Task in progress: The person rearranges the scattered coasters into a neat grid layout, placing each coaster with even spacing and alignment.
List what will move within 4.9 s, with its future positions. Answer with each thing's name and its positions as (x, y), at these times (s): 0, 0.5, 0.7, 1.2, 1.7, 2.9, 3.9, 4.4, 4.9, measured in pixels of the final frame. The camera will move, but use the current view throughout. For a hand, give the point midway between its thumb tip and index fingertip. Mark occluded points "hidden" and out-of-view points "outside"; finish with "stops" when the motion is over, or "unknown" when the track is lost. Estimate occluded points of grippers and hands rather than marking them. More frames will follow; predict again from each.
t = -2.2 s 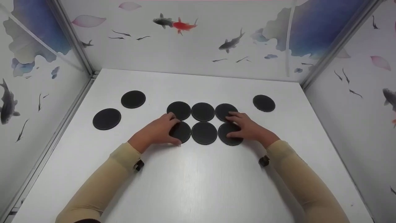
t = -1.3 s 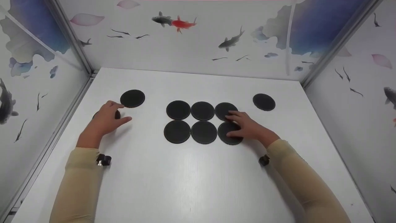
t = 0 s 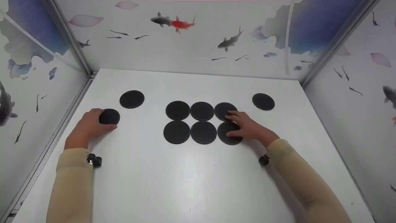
black round coaster: (107, 118) (107, 118) (108, 118) (114, 121) (131, 122) (161, 138) (176, 151) (177, 154) (176, 157)
left hand: (115, 119) (115, 120) (115, 120) (121, 122) (137, 124) (168, 138) (182, 151) (184, 154) (183, 158)

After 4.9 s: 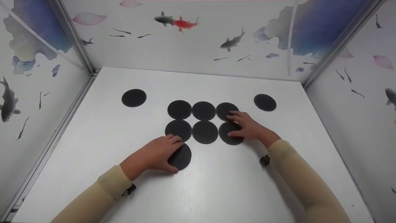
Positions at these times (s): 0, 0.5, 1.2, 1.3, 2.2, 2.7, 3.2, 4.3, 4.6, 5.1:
left hand: (184, 157) (184, 158) (184, 158) (184, 158) (184, 159) (175, 136) (144, 105) (137, 99) (138, 99) (138, 102)

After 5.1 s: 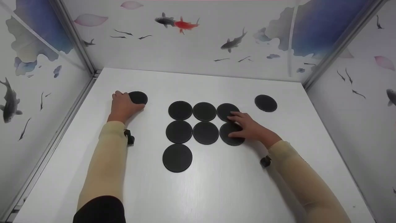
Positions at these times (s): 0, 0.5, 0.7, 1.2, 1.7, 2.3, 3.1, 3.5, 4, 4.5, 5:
black round coaster: (136, 99) (141, 98) (147, 99) (165, 105) (180, 115) (194, 131) (204, 144) (207, 150) (207, 154) (207, 158) (207, 159)
left hand: (139, 103) (144, 102) (149, 102) (167, 107) (182, 116) (196, 131) (207, 143) (209, 148) (210, 152) (210, 156) (210, 158)

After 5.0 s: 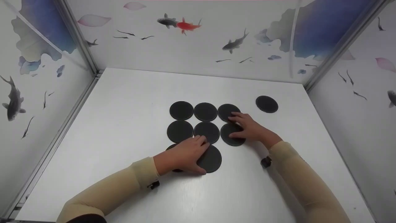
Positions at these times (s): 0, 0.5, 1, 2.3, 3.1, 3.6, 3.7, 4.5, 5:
left hand: (211, 158) (211, 159) (202, 143) (185, 142) stops
right hand: (232, 127) (232, 127) (232, 127) (232, 127) (264, 104) (266, 104) (266, 104) (267, 105) (264, 108)

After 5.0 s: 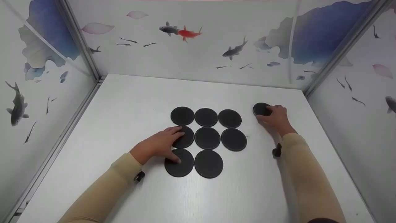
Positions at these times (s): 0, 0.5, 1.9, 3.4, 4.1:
black round coaster: (263, 110) (257, 114) (236, 144) (239, 164) hidden
right hand: (264, 113) (258, 117) (238, 148) (240, 167) unknown

